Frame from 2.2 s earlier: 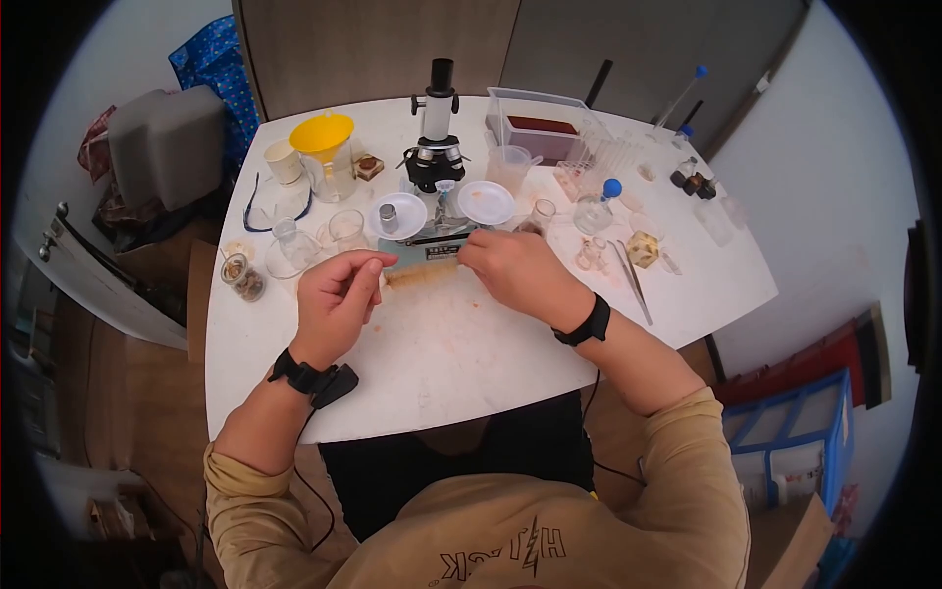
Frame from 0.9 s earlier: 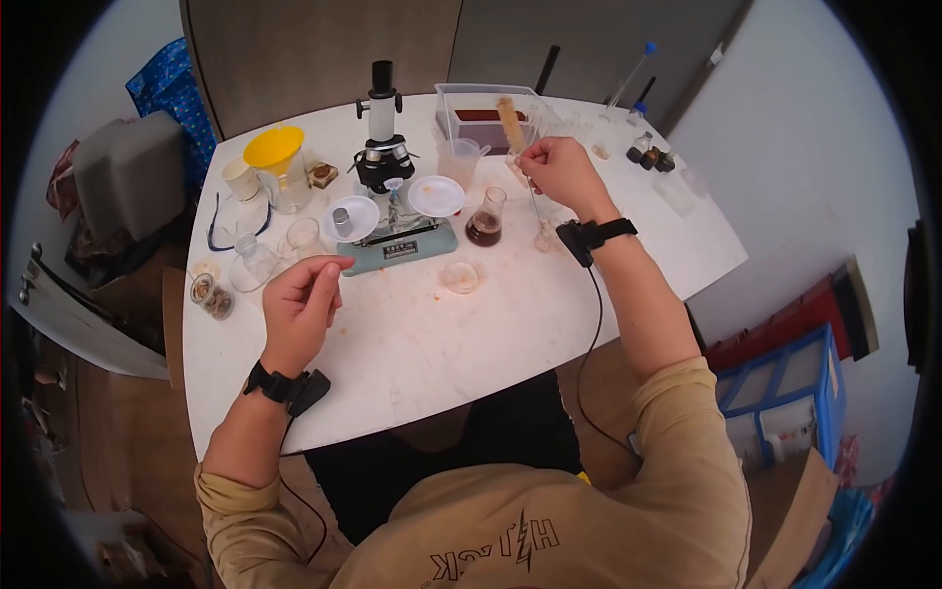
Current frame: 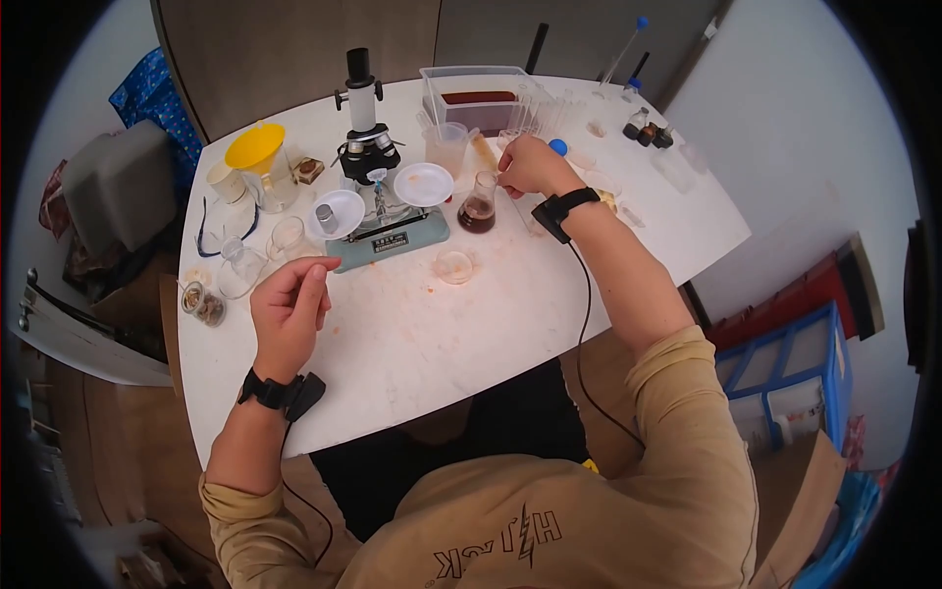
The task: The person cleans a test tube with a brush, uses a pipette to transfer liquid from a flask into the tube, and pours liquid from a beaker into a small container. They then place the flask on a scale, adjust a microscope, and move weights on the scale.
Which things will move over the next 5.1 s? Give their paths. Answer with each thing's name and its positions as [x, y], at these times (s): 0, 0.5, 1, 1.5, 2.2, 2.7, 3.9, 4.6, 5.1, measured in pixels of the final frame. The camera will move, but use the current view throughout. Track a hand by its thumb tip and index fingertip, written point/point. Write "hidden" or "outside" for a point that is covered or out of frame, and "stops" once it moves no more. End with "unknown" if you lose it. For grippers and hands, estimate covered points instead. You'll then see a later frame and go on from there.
glass test tube: hidden hidden [536, 120] [538, 82] [353, 248] [337, 216] [343, 217] [332, 220] [339, 215]
clear plastic pipette: hidden hidden hidden hidden hidden hidden [516, 104] [489, 113] [481, 119]
left hand: [319, 267]/[335, 261] [319, 268]/[334, 262] [319, 267]/[336, 261] [321, 268]/[339, 262] [353, 287]/[364, 261] [326, 270]/[347, 254] stops
right hand: [502, 180]/[508, 178] [516, 130]/[524, 129] [542, 114]/[550, 106] [553, 67]/[562, 65] [368, 236]/[371, 217] [463, 126]/[470, 106] [555, 95]/[552, 92] [513, 99]/[516, 93] [502, 95]/[505, 90]

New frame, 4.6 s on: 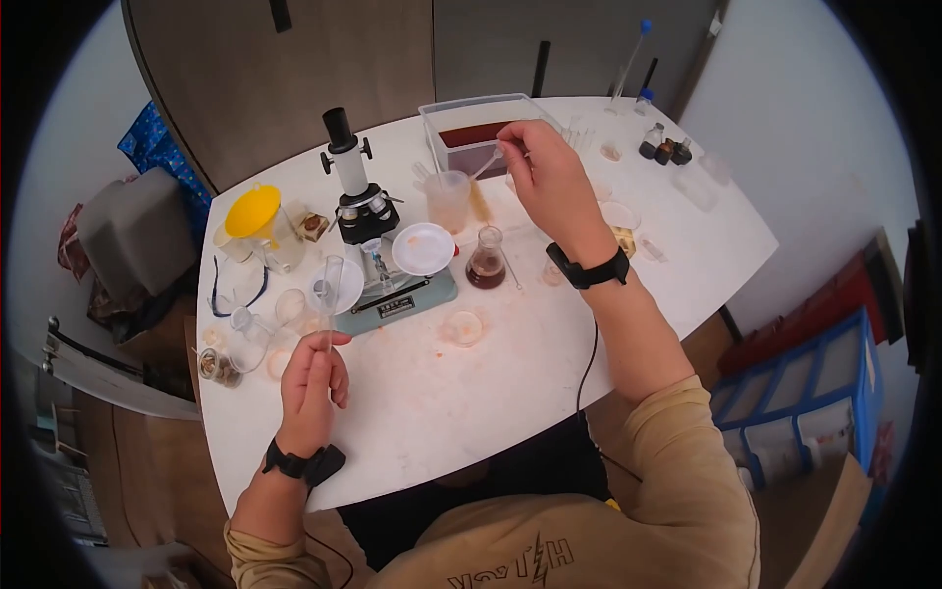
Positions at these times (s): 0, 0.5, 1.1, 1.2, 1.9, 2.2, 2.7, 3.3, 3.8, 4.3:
clear plastic pipette: [483, 168] [478, 175] hidden hidden hidden hidden hidden hidden hidden [467, 188]
glass dropper with red bulb: [452, 269] hidden hidden hidden [457, 235] [451, 239] [493, 184] [520, 207] [529, 208] [500, 232]
right hand: [508, 148]/[512, 139] [494, 146]/[497, 139] [468, 215]/[464, 216] [466, 211]/[462, 214] [440, 219]/[445, 234] [458, 219]/[456, 233] [510, 183]/[499, 165] [541, 189]/[531, 187] [537, 195]/[532, 189] [505, 212]/[504, 210]

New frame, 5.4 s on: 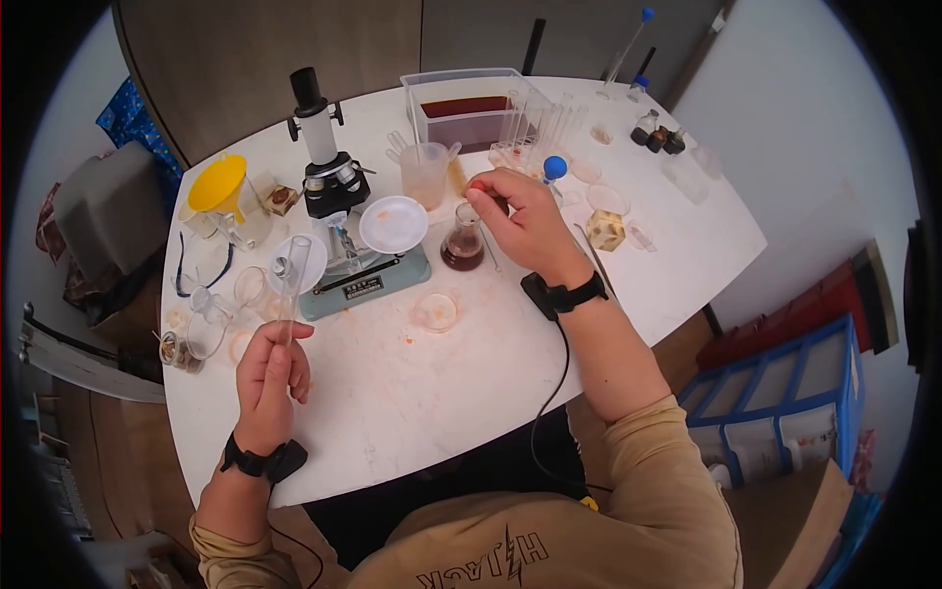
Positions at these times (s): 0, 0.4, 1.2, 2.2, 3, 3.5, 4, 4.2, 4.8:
glass test tube: [292, 283] [295, 284] [306, 284] [364, 310] stops
glass dropper with red bulb: [473, 215] [474, 213] [492, 192] [456, 227] [430, 244] [431, 249] [489, 185] [495, 179] [477, 204]
right hand: [475, 197]/[475, 193] [480, 189]/[482, 185] [514, 163]/[505, 164] [515, 177]/[483, 180] [476, 199]/[445, 201] [474, 205]/[445, 208] [547, 152]/[515, 149] [547, 152]/[529, 146] [485, 183]/[486, 182]

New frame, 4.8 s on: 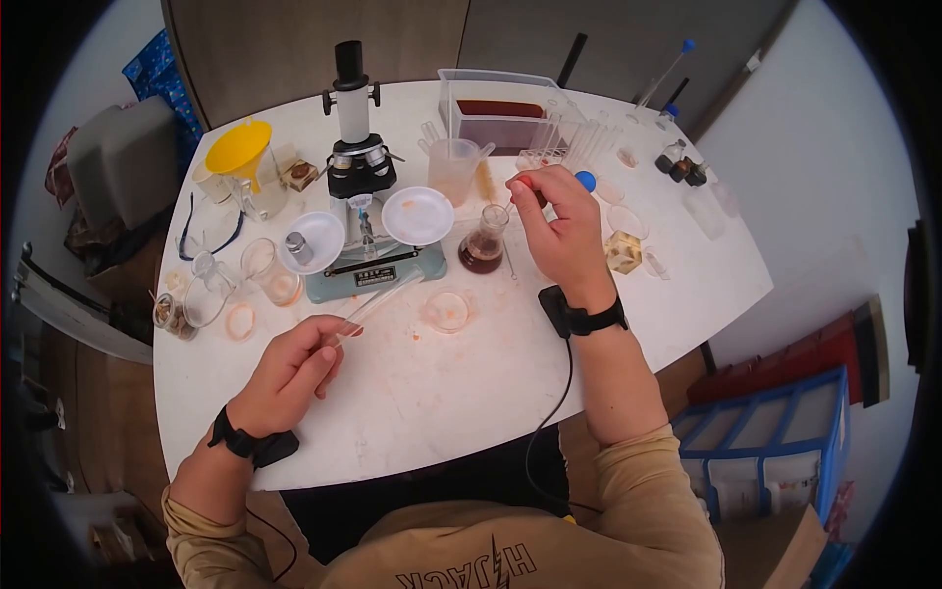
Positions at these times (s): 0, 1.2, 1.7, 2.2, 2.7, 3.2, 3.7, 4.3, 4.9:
glass dropper with red bulb: [508, 208] [497, 216] [522, 199] [528, 193] [524, 188] [476, 230] [466, 236] [467, 235] [540, 177]
right hand: [519, 187]/[520, 187] [506, 201]/[508, 196] [547, 169]/[539, 173] [562, 164]/[547, 166] [595, 163]/[564, 158] [532, 189]/[501, 186] [517, 196]/[489, 194] [512, 202]/[484, 196] [599, 166]/[580, 151]

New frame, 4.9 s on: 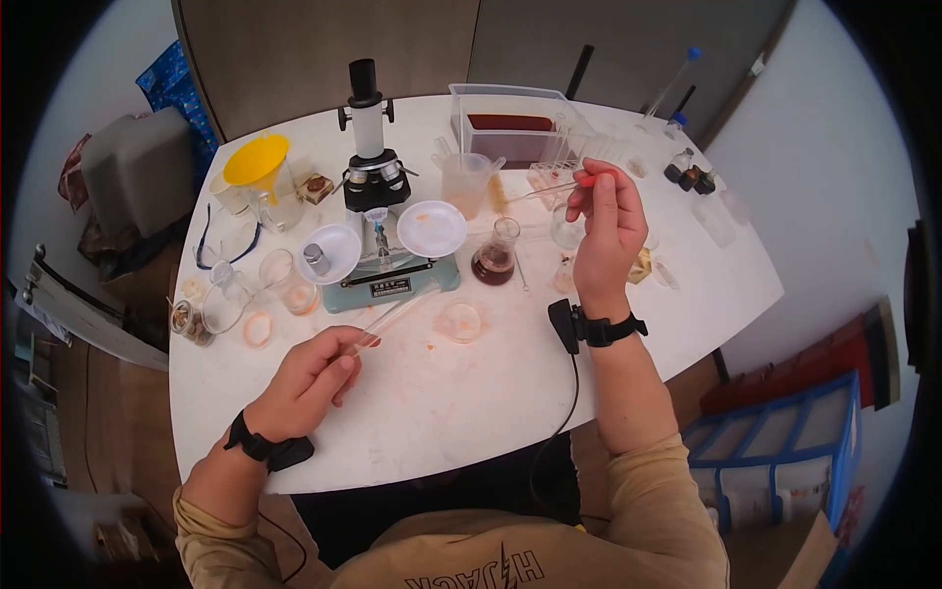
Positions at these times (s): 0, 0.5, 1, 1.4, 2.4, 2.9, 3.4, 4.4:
glass dropper with red bulb: [549, 190] [523, 218] [507, 228] [506, 229] [521, 221] [537, 210] [542, 205] [492, 241]
right hand: [605, 178]/[587, 164] [535, 196]/[532, 193] [522, 206]/[518, 204] [518, 210]/[514, 206] [535, 196]/[536, 197] [569, 182]/[556, 183] [581, 179]/[564, 177] [539, 208]/[509, 203]

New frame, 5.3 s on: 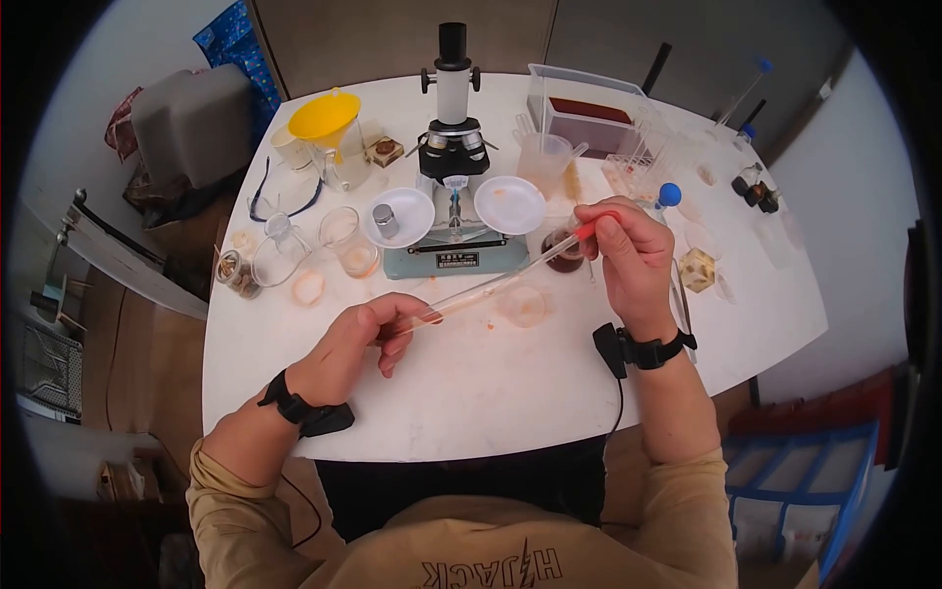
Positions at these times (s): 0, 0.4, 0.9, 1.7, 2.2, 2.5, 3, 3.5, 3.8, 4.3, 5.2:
glass dropper with red bulb: [556, 249] [564, 242] [627, 188] [598, 212] [592, 215] [592, 215] [591, 217] [591, 217] [592, 217] [609, 207] [631, 190]
right hand: [599, 221]/[576, 209] [622, 210]/[589, 198] [693, 179]/[664, 155] [607, 198]/[605, 189] [603, 201]/[600, 193] [603, 201]/[600, 195] [600, 202]/[598, 196] [598, 203]/[596, 197] [597, 203]/[597, 198] [631, 184]/[624, 179] [682, 172]/[659, 165]

